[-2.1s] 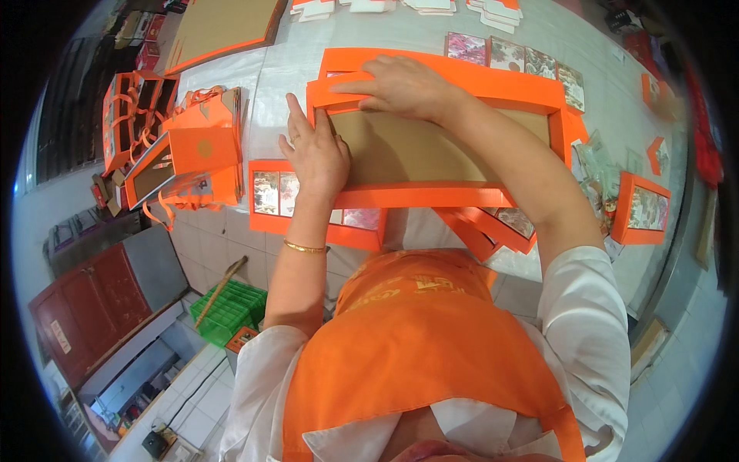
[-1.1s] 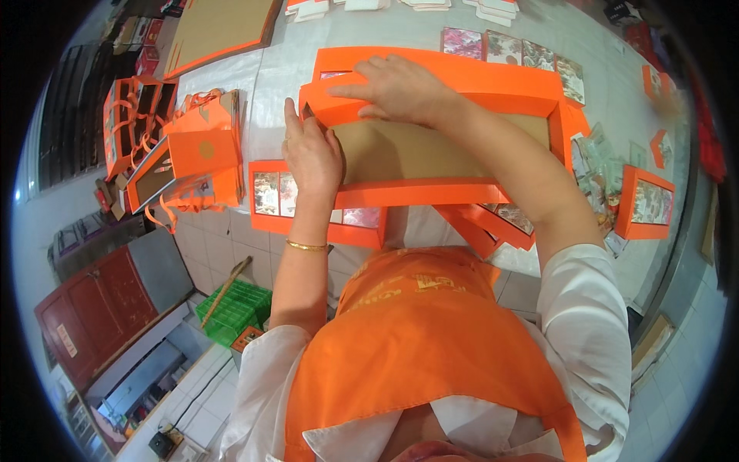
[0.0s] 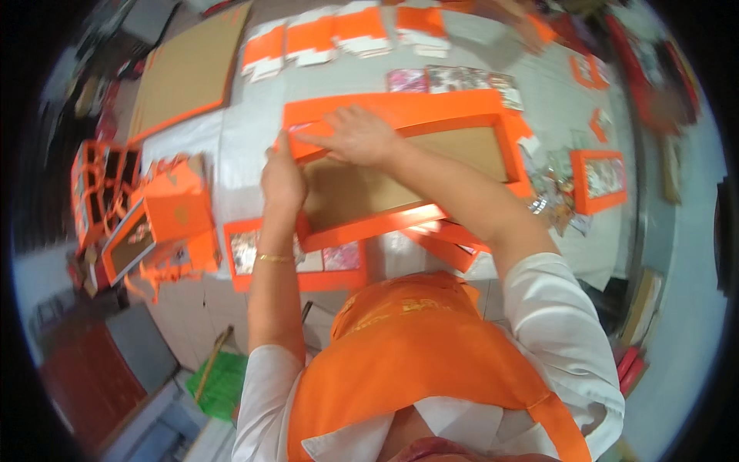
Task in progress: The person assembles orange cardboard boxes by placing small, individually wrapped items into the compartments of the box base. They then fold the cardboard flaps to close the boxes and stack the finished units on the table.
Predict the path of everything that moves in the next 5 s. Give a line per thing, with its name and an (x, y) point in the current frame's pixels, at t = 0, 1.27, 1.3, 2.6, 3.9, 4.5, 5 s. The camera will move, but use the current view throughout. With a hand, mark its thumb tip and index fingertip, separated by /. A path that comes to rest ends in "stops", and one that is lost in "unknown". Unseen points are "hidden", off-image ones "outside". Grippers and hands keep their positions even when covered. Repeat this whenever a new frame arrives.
long orange cardboard box base: (404, 176) (372, 185) (372, 186) (387, 214) (389, 179) (411, 161) (412, 158)
small box with pink blossom picture: (406, 81) (406, 81) (406, 81) (416, 107) (544, 73) (364, 174) (321, 186)
left hand: (296, 165)/(284, 130) (314, 224)/(280, 205) (327, 231)/(294, 212) (431, 289)/(433, 281) (298, 257)/(298, 250) (306, 183)/(290, 156) (312, 184)/(292, 157)
right hand: (331, 153)/(300, 133) (518, 124)/(524, 111) (512, 119)/(516, 104) (419, 112)/(397, 93) (548, 68)/(537, 68) (370, 154)/(373, 162) (347, 168)/(360, 136)

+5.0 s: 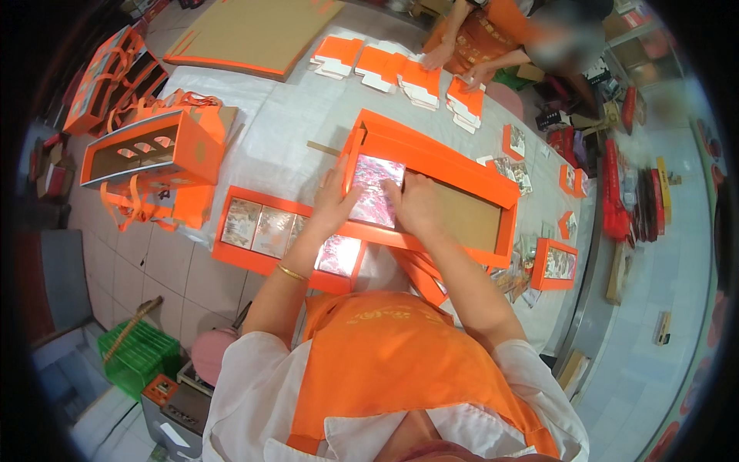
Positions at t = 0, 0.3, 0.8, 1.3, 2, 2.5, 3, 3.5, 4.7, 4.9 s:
long orange cardboard box base: (430, 202) (427, 200) (426, 206) (426, 210) (418, 213) (421, 213) (416, 215) (419, 218) (378, 241) (381, 238)
small box with pink blossom picture: (375, 191) (378, 191) (378, 191) (378, 191) (378, 191) (378, 191) (379, 192) (381, 194) (317, 205) (321, 202)
small box with red sun picture: (495, 160) (495, 160) (495, 160) (495, 160) (495, 160) (495, 160) (495, 160) (495, 160) (475, 198) (467, 201)
left hand: (359, 186)/(348, 156) (362, 187)/(348, 157) (366, 184)/(355, 154) (367, 185)/(357, 155) (363, 184)/(353, 150) (363, 177)/(366, 142) unknown
right hand: (390, 187)/(407, 166) (402, 157)/(399, 126) (402, 163)/(388, 137) (397, 166)/(379, 146) (400, 182)/(392, 153) (428, 190)/(428, 158) (461, 200)/(457, 175) (458, 206)/(464, 172) (481, 217)/(485, 187) (476, 218)/(480, 188)

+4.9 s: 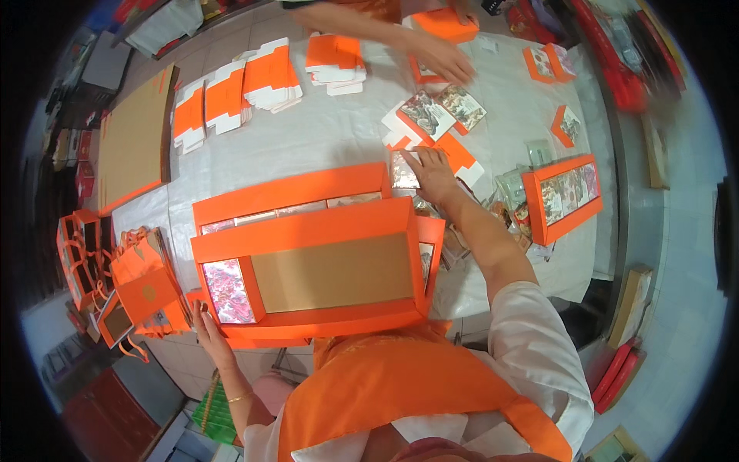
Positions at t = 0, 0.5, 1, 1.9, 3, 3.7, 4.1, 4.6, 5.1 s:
long orange cardboard box base: (314, 275) (312, 275) (309, 279) (313, 255) (308, 256) (301, 269) (309, 256) (310, 260) (309, 265)
small box with pink blossom picture: (229, 291) (227, 292) (225, 296) (248, 268) (249, 286) (245, 278) (241, 272) (229, 279) (225, 285)
small box with dark mountain picture: (426, 115) (426, 115) (414, 117) (271, 340) (282, 285) (270, 290) (260, 298) (269, 281) (268, 285)
small box with red sun picture: (405, 169) (418, 180) (418, 180) (418, 180) (418, 180) (418, 180) (418, 180) (419, 174) (436, 167)
left hand: (202, 314)/(196, 300) (208, 327)/(202, 313) (210, 336)/(207, 324) (223, 302)/(225, 289) (249, 248)/(238, 217) (210, 251)/(187, 226) (226, 272)/(205, 243) (219, 278)/(198, 252) (215, 281)/(193, 257)
right hand: (422, 186)/(405, 150) (399, 134)/(412, 119) (408, 141)/(425, 108) (351, 278)/(278, 288) (317, 235)/(329, 224) (308, 263)/(322, 245) (296, 275)/(305, 251) (445, 178)/(444, 152) (449, 189)/(448, 144)

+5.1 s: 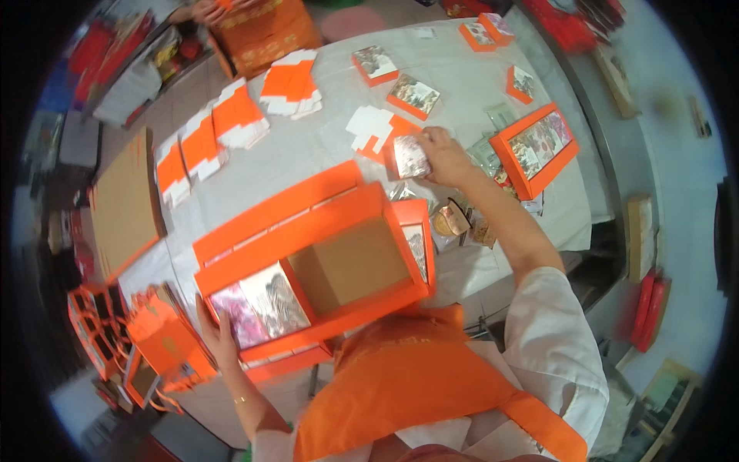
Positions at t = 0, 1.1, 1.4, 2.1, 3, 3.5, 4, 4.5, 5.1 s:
long orange cardboard box base: (312, 277) (295, 283) (299, 279) (298, 283) (308, 273) (305, 284) (307, 299) (315, 280) (304, 282)
small box with dark mountain picture: (275, 300) (266, 311) (270, 305) (270, 307) (277, 293) (267, 304) (263, 313) (277, 299) (276, 298)
small box with red sun picture: (408, 157) (369, 242) (371, 225) (362, 240) (322, 267) (306, 288) (309, 300) (323, 279) (322, 277)
small box with green-brown landscape picture: (413, 96) (413, 96) (413, 96) (413, 96) (413, 96) (413, 96) (412, 96) (444, 111) (363, 279)
left hand: (226, 310)/(201, 293) (235, 297)/(203, 279) (236, 295)/(206, 276) (238, 296)/(205, 277) (227, 302)/(201, 284) (217, 310)/(197, 297) (220, 316)/(198, 307) (224, 304)/(199, 292) (230, 295)/(204, 284)
right hand: (424, 174)/(411, 132) (367, 222)/(376, 197) (368, 200)/(373, 187) (350, 216)/(367, 208) (376, 285)/(372, 265) (469, 147)/(478, 137) (413, 112)/(425, 83) (441, 131)/(449, 89) (386, 248)/(347, 283)

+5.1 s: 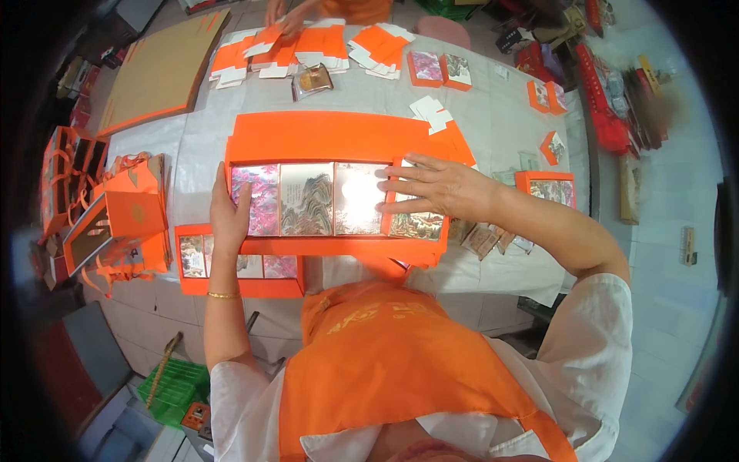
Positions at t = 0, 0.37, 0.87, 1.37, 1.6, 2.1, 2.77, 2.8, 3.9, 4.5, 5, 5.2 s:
long orange cardboard box base: (335, 200) (333, 198) (333, 194) (329, 196) (330, 201) (330, 201) (327, 202) (327, 201) (336, 202) (324, 202) (322, 137) (326, 142)
small box with pink blossom picture: (255, 200) (255, 201) (255, 197) (255, 198) (251, 203) (251, 203) (251, 203) (251, 203) (251, 203) (238, 198) (234, 143) (248, 143)
small box with dark mountain picture: (306, 199) (306, 200) (308, 197) (307, 199) (302, 202) (302, 202) (302, 202) (302, 202) (302, 202) (290, 206) (289, 140) (296, 142)
small box with red sun picture: (359, 199) (359, 199) (359, 197) (358, 202) (350, 195) (350, 195) (350, 195) (350, 195) (350, 195) (346, 207) (346, 141) (347, 145)
small box with green-brown landscape picture: (416, 202) (409, 201) (406, 190) (408, 201) (412, 201) (402, 200) (409, 203) (410, 202) (433, 215) (403, 207) (410, 141) (402, 147)
left hand: (246, 185)/(224, 162) (251, 186)/(233, 159) (249, 182)/(223, 157) (253, 184)/(228, 153) (280, 192)/(251, 150) (399, 236)/(396, 170) (394, 245)/(399, 196) (394, 245)/(399, 196) (406, 235)/(430, 191) (271, 208)/(249, 173) (231, 155)/(224, 153) (236, 146)/(237, 150)
right hand: (429, 196)/(386, 208) (422, 203)/(408, 158) (396, 184)/(420, 156) (396, 195)/(420, 167) (403, 178)/(424, 159) (420, 182)/(424, 167) (428, 199)/(446, 174) (429, 199)/(446, 175) (420, 219)/(426, 206) (433, 221)/(431, 211) (445, 154)/(431, 157) (428, 159)/(434, 159)

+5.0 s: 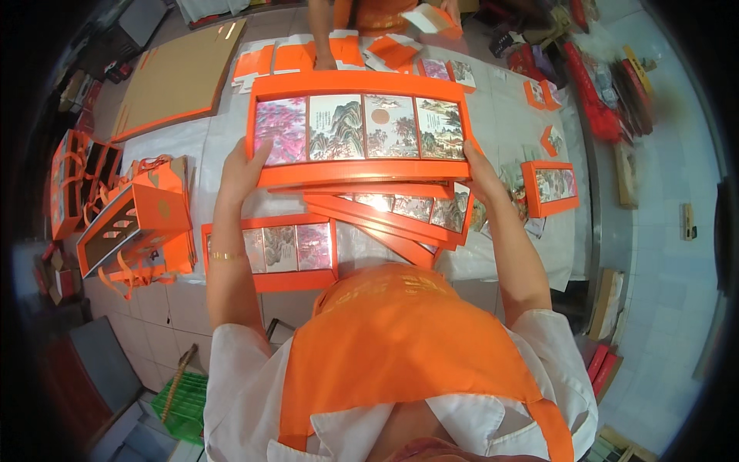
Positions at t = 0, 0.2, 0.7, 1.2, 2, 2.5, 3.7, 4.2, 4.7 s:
long orange cardboard box base: (363, 127) (361, 134) (399, 148) (408, 172) (408, 171) (396, 174) (414, 168) (412, 179) (412, 184)
small box with pink blossom picture: (281, 131) (289, 134) (323, 138) (333, 154) (344, 151) (321, 155) (339, 154) (343, 157) (343, 161)
small box with dark mountain picture: (336, 127) (337, 133) (376, 144) (385, 166) (391, 165) (373, 167) (389, 167) (391, 172) (391, 175)
small box with red sun picture: (390, 127) (385, 134) (425, 152) (433, 178) (434, 179) (423, 181) (432, 182) stops
small box with green-brown landscape picture: (440, 129) (429, 138) (474, 168) (479, 192) (476, 192) (463, 195) (481, 187) (476, 201) (477, 204)
long orange box filled with picture boxes: (360, 188) (360, 188) (389, 208) (402, 222) (399, 218) (380, 222) (405, 205) (396, 223) hidden
left hand: (271, 146)/(260, 146) (270, 140)/(269, 147) (285, 149)/(296, 147) (215, 271)/(202, 281) (318, 142)/(333, 146) (312, 154)/(323, 158) (302, 184)/(317, 186) (317, 167)/(333, 170) (318, 165)/(332, 170)
right hand: (465, 143)/(451, 149) (450, 149)/(452, 151) (494, 183)/(479, 178) (510, 209)/(499, 201) unknown

